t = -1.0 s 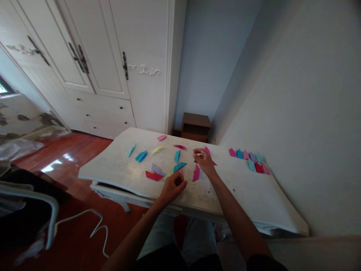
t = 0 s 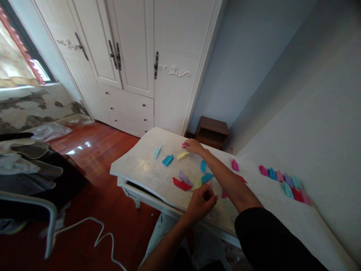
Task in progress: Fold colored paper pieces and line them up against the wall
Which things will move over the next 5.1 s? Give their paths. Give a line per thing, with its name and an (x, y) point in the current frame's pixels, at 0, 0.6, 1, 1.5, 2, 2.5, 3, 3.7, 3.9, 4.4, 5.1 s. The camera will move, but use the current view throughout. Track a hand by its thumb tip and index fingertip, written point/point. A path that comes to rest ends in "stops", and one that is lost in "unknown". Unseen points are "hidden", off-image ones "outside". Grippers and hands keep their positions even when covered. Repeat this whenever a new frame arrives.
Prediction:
light pink paper boat: (186, 145) (194, 158) (212, 185) (223, 190) (234, 192) (262, 193) (276, 189) (277, 185) stops
left hand: (217, 197)/(212, 198) (210, 184)/(205, 187) (211, 183)/(208, 187) (219, 190)/(217, 193) (234, 196)/(227, 190) (245, 214)/(245, 194) (246, 210)/(245, 213) (245, 207)/(243, 211) (246, 206)/(243, 210) (243, 202)/(243, 206) (237, 196)/(238, 198)
right hand: (185, 148)/(185, 148) (196, 161)/(192, 154) (216, 190)/(212, 181) (229, 194)/(224, 189) (244, 194)/(237, 197) (271, 196)/(264, 198) (283, 190)/(279, 193) (268, 191)/(265, 187) (269, 191)/(268, 186) (267, 189)/(261, 185) (235, 186)/(230, 184)

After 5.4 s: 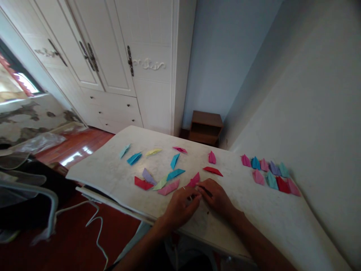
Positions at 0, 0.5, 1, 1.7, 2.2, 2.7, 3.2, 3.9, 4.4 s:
blue paper boat: (134, 159) (134, 159) (133, 160) (128, 160) (143, 166) (209, 166) (247, 170) (248, 169) (246, 167)
left hand: (199, 195)/(201, 198) (145, 162)/(145, 159) (132, 162)/(131, 157) (129, 164)/(128, 158) (140, 172)/(143, 171) (210, 173)/(208, 172) (243, 171)/(245, 175) (243, 171)/(244, 170) (244, 175)/(243, 175)
right hand: (200, 189)/(195, 187) (201, 194)/(197, 193) (168, 177)/(165, 176) (133, 168)/(135, 166) (146, 172)/(148, 173) (214, 170)/(214, 173) (254, 171)/(249, 176) (248, 174)/(245, 172) (250, 175)/(245, 170)

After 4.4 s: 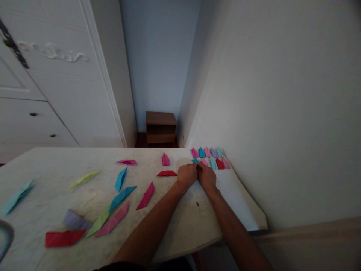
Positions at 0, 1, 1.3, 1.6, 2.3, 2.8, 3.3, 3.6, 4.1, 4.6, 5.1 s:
magenta paper boat: (165, 160) (165, 160) (165, 160) (165, 160) (165, 162) (164, 163) (190, 163) (189, 158) (188, 161) stops
red paper boat: (167, 173) (167, 173) (167, 173) (167, 175) (145, 180) stops
left hand: (195, 168)/(195, 168) (195, 183)/(196, 184) (173, 205)/(179, 201) (175, 217)/(175, 216) (174, 218)/(175, 217) (173, 213)/(173, 214) (173, 212)/(174, 214) (174, 210)/(176, 213) unknown
right hand: (199, 167)/(195, 163) (202, 164)/(198, 161) (197, 166)/(194, 163) (175, 174)/(175, 166) (168, 161)/(170, 158) (162, 163)/(166, 161) (191, 157)/(191, 160) (191, 153)/(191, 157) (195, 154)/(192, 155) (185, 154)/(187, 163) (163, 172)/(167, 179)

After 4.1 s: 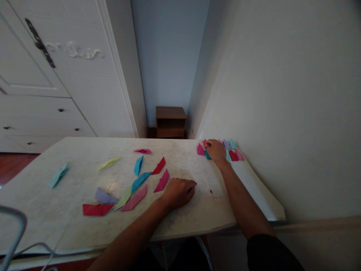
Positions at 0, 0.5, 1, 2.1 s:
right hand: (207, 144)/(204, 145) (197, 143)/(200, 153) (177, 159)/(180, 166) (168, 181)/(165, 177)

